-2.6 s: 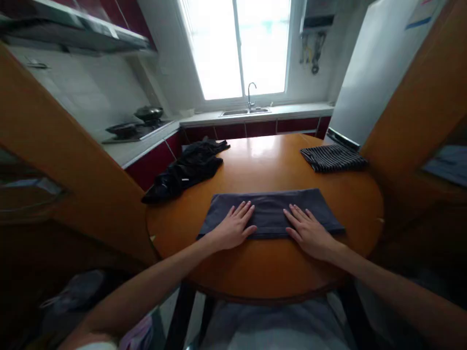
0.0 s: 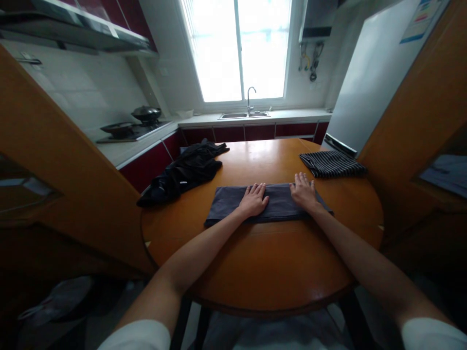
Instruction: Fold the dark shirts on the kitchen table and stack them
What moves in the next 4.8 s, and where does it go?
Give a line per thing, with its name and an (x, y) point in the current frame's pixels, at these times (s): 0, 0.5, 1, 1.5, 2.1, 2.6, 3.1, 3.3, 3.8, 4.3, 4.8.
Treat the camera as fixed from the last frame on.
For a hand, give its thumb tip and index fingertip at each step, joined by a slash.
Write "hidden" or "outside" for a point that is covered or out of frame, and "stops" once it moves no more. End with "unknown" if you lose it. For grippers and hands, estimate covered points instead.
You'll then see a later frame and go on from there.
gray shirt: (270, 202) (270, 202) (270, 202) (266, 203) (266, 204) (267, 204) (273, 202) (284, 201) (284, 197) (299, 196) (300, 198)
left hand: (269, 197)/(266, 185) (238, 194)/(231, 186) (220, 190)/(217, 186) (224, 190)/(220, 186) (226, 192)/(223, 185) (224, 203)/(225, 187) (241, 183)/(245, 166) (270, 185)/(273, 172) (274, 176)/(278, 163) (279, 186)/(283, 179) (279, 189)/(284, 183)
right hand: (291, 184)/(297, 175) (271, 196)/(271, 186) unknown

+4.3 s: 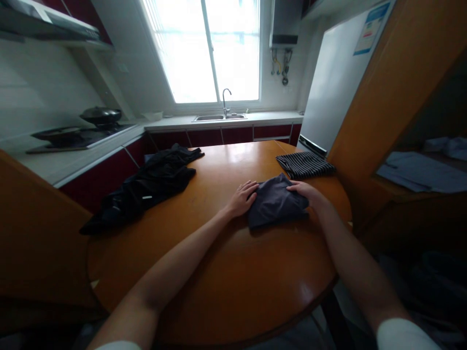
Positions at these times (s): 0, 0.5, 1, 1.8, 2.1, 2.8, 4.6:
gray shirt: (277, 202) (278, 204) (278, 204) (272, 205) (272, 205) (274, 200) (317, 145)
left hand: (256, 194)/(260, 186) (257, 196)/(262, 190) (257, 196)/(262, 190) (263, 198)/(266, 188) (265, 205)/(267, 194) (290, 237)/(298, 218) (298, 148)/(295, 145)
right hand: (286, 191)/(281, 184) (287, 192)/(283, 186) (295, 186)/(295, 181) (278, 192)/(278, 182) (278, 208)/(280, 197) (286, 196)/(292, 195) (324, 133)/(321, 136)

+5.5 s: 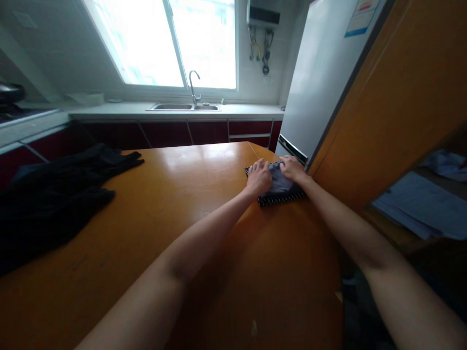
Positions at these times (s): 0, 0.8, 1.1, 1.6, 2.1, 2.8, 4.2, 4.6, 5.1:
black polo shirt: (47, 202) (47, 202) (47, 202) (47, 202) (47, 202) (47, 202) (57, 225) (59, 223) (62, 225)
left hand: (269, 175)/(268, 164) (274, 185)/(270, 176) (244, 200)/(242, 187) (155, 228)/(162, 215) (156, 233)/(165, 221) (156, 236)/(167, 226) (133, 232)/(143, 226) (137, 233)/(140, 217) (123, 232)/(144, 218)
right hand: (280, 165)/(280, 160) (293, 176)/(295, 172) (267, 194)/(265, 182) (188, 223)/(196, 208) (187, 227)/(192, 214) stops

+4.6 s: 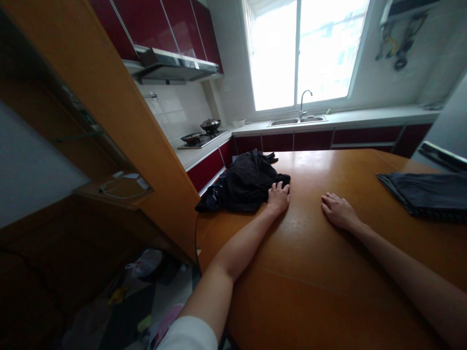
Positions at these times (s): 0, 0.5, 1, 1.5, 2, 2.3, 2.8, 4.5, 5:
black polo shirt: (250, 180) (251, 181) (288, 189) (268, 175) (252, 184) (260, 194) (304, 252) (310, 249) (309, 227)
left hand: (289, 195)/(290, 187) (284, 192)/(292, 188) (336, 201)/(345, 196) (251, 159)/(249, 154) (273, 206)/(273, 197) (299, 220)/(305, 222) (320, 193)/(314, 182) (317, 182)/(326, 180) (295, 159)/(295, 149)
right hand: (322, 204)/(322, 198) (322, 204)/(321, 198) (356, 189)/(350, 187) (357, 188)/(349, 188) (322, 199)/(318, 199) (327, 199)/(321, 198) (331, 199)/(327, 199) (337, 182)/(338, 180) (339, 149)/(339, 134)

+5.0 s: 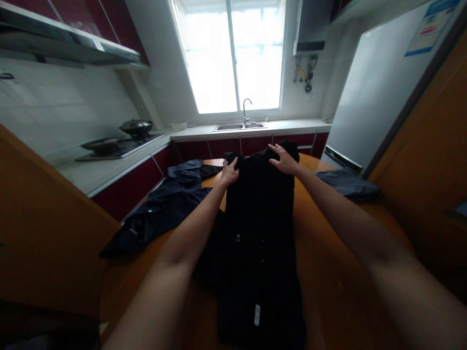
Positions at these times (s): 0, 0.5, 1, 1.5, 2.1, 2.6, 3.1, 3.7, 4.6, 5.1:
black polo shirt: (257, 238) (255, 236) (252, 233) (235, 221) (233, 214) (229, 209) (220, 205) (222, 205) (230, 213) (242, 222)
left hand: (237, 170)/(236, 160) (219, 205)/(221, 199) (190, 211)/(194, 199) (242, 284)/(252, 257) (244, 263)/(258, 251) (222, 217)/(227, 213) (218, 242)/(227, 228) (226, 218)/(222, 225) (247, 231)/(249, 234) (231, 216)/(237, 220)
right hand: (273, 160)/(271, 146) (296, 195)/(294, 189) (290, 214)/(285, 209) (289, 216)/(283, 214) (277, 230)/(269, 222) (265, 235)/(258, 221) (254, 220)/(251, 206) (238, 239)/(240, 238) (271, 226)/(267, 222) (310, 253)/(302, 256)

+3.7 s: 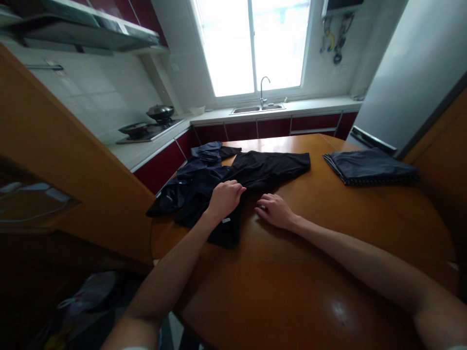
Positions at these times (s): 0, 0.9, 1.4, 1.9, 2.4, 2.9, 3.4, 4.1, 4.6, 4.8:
black polo shirt: (241, 181) (248, 188) (259, 197) (283, 215) (280, 213) (287, 218) (287, 224) (282, 233) (282, 217) (280, 211)
left hand: (245, 188)/(242, 195) (266, 199)/(267, 203) (251, 186)/(256, 191) (257, 204)/(260, 202) (217, 212)/(221, 199) (223, 248)/(231, 234) (268, 320)/(285, 315) (256, 174)/(253, 169) (253, 160)/(250, 157) (253, 156)/(250, 153)
right hand: (256, 208)/(258, 208) (288, 197)/(284, 194) (326, 224)/(317, 227) unknown

